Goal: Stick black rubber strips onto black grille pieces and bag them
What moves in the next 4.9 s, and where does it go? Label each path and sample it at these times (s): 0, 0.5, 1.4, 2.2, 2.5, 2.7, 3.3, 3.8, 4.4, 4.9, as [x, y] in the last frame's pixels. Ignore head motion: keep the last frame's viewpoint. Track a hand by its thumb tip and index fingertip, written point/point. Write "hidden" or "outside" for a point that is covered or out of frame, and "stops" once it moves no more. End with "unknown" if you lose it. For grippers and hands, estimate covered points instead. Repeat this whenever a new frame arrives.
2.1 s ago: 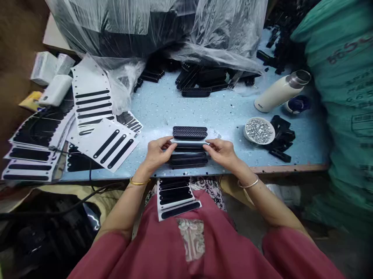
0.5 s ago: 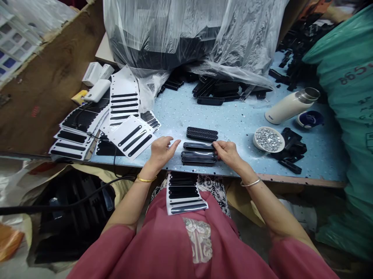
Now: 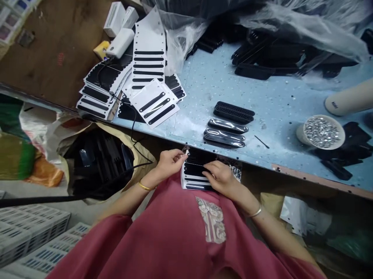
black rubber strip: hidden [197, 172] [199, 165] [241, 124] [241, 115] [238, 109] [235, 110] [231, 112] stops
left hand: [187, 156]/[186, 156] [190, 169]/[189, 170] [189, 173]/[188, 174] [227, 116]/[218, 119] [235, 108]/[226, 112] [223, 101]/[221, 102] [216, 111]/[218, 107] stops
right hand: [205, 171]/[201, 168] [191, 177]/[193, 166] [214, 168]/[212, 166] [271, 136]/[271, 120] [250, 121]/[247, 116] [258, 116]/[254, 114] [251, 116]/[250, 116] [244, 115]/[242, 114] [242, 114]/[239, 114] [240, 114]/[237, 114]

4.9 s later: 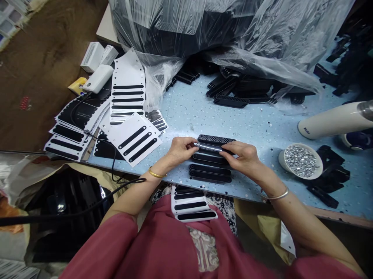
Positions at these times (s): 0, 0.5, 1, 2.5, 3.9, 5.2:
white backing sheet with black strips: [192, 204] [192, 204] [192, 204] [192, 204] [192, 204] [186, 216]
left hand: [198, 148]/[200, 143] [197, 148]/[200, 143] [198, 148]/[200, 143] [200, 143]/[200, 145] [202, 143]/[200, 144] [183, 208]/[180, 209]
right hand: [222, 151]/[220, 150] [223, 151]/[220, 150] [222, 151]/[220, 150] [223, 151]/[222, 148] [229, 149]/[232, 153] [177, 208]/[181, 196]

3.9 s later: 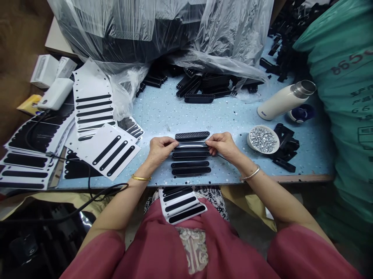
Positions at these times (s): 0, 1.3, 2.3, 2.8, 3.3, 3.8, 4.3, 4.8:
white backing sheet with black strips: [181, 205] [179, 220] [182, 207] [183, 202] stops
black rubber strip: hidden [175, 207] [232, 229] [211, 216] [212, 159] [198, 164] [192, 138] [194, 136]
left hand: [178, 142]/[178, 144] [172, 209]/[169, 210] unknown
right hand: [203, 142]/[207, 146] [167, 211]/[170, 198] [233, 223]/[229, 219] [226, 225]/[216, 218] [230, 162]/[230, 152] [207, 170]/[203, 165] [213, 144]/[214, 142] [210, 141]/[210, 137]

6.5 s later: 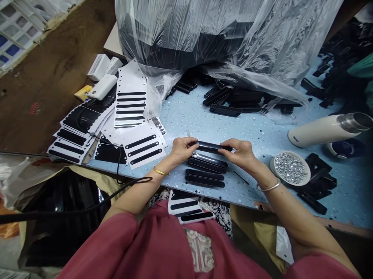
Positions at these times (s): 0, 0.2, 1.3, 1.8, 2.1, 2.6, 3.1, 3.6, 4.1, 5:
stack of black grille pieces: [206, 165] [206, 165] [206, 165] [206, 165] [206, 165] [206, 165] [206, 165] [201, 162] [198, 161] [176, 207]
black rubber strip: [210, 146] [210, 145] [212, 145] [213, 146] [214, 147] [214, 149] [209, 154] hidden hidden hidden
left hand: [197, 146]/[198, 141] [197, 146]/[198, 141] [197, 144]/[201, 143] [202, 146]/[204, 138] [212, 143]/[207, 143] [213, 143]/[208, 144] [198, 170]/[193, 167] [200, 173]/[196, 172] [197, 167]/[182, 149] [168, 215]/[167, 200]
right hand: [220, 149]/[220, 148] [220, 149]/[220, 148] [224, 150]/[224, 144] [229, 149]/[230, 145] [218, 146]/[223, 151] [219, 141]/[222, 149] [216, 155]/[221, 146] [199, 162]/[208, 155] [196, 170]/[202, 154] [176, 209]/[182, 193]

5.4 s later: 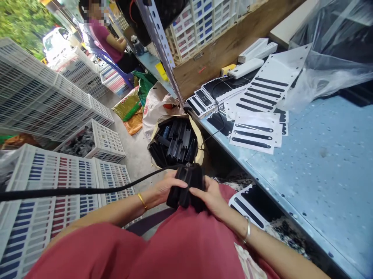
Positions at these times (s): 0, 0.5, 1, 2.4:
stack of black grille pieces: [186, 188] [174, 146] [175, 149] [179, 143]
left hand: [187, 186]/[190, 178] [160, 140]/[162, 134] [181, 133]/[177, 124] [194, 153]/[196, 143]
right hand: [189, 189]/[192, 180] [177, 148]/[179, 146] [177, 158]/[177, 156] [194, 158]/[201, 164]

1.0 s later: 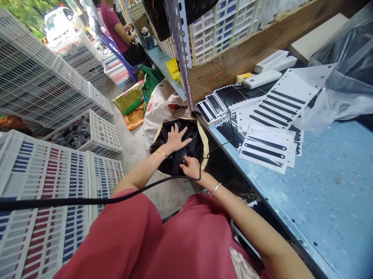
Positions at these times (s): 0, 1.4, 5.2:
stack of black grille pieces: [180, 153] [186, 148] hidden
left hand: [188, 138]/[185, 127] [201, 161]/[204, 151] [271, 158]/[286, 143]
right hand: [182, 164]/[182, 161] [201, 167]/[207, 174] unknown

